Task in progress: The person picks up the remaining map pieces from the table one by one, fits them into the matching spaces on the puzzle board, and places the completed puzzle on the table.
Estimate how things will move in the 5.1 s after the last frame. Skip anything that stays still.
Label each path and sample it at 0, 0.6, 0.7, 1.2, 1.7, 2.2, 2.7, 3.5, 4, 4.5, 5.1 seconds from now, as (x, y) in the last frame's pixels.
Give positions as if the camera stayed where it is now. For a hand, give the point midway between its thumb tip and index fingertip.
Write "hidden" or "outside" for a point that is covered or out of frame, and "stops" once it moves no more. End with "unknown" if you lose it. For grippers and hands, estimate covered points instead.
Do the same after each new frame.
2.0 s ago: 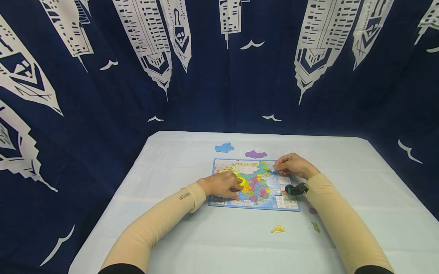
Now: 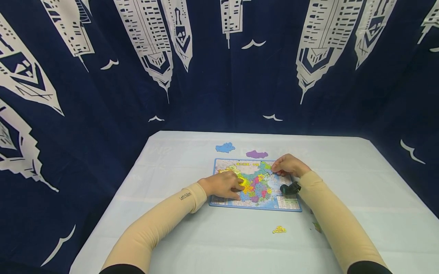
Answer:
right hand: (276, 171) (276, 171) (276, 170) (276, 171) (276, 170) (275, 170) (275, 171) (276, 170) (277, 171) (279, 171) (288, 179)

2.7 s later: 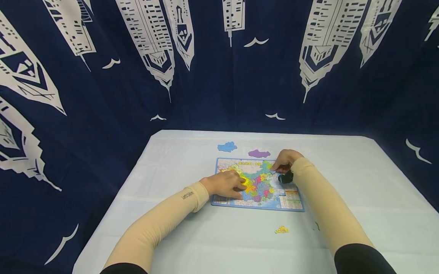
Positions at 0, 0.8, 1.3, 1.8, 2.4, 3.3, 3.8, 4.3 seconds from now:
right hand: (278, 170) (279, 170) (279, 170) (282, 171) (291, 178) (323, 190) (328, 196) (327, 198)

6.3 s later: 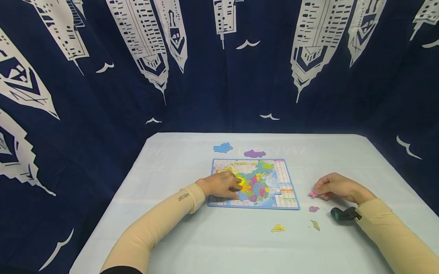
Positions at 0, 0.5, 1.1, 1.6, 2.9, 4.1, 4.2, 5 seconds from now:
small pink map puzzle piece: (313, 195) (307, 190) (294, 184) (288, 180) (272, 173) (266, 174) stops
right hand: (318, 193) (312, 190) (300, 183) (294, 178) (277, 171) (270, 171) stops

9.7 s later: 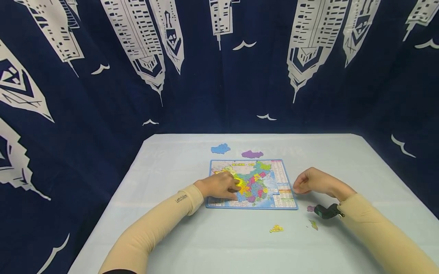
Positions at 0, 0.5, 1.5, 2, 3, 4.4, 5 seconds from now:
small purple map puzzle piece: (311, 209) (311, 209) (311, 208) (311, 208) (311, 206) (299, 191) (285, 184)
right hand: (299, 192) (314, 203) (318, 208) (317, 210) (318, 206) (305, 191) (291, 183)

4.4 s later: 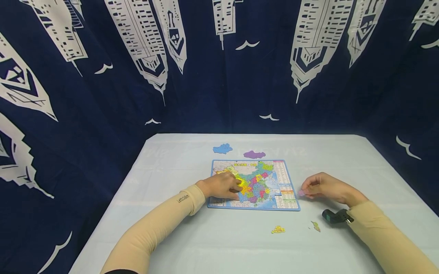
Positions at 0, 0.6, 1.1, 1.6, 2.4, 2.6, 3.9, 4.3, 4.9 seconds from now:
small purple map puzzle piece: (302, 193) (287, 185) (277, 181) (270, 179) (263, 180) stops
right hand: (308, 192) (294, 185) (283, 180) (276, 177) (268, 178) stops

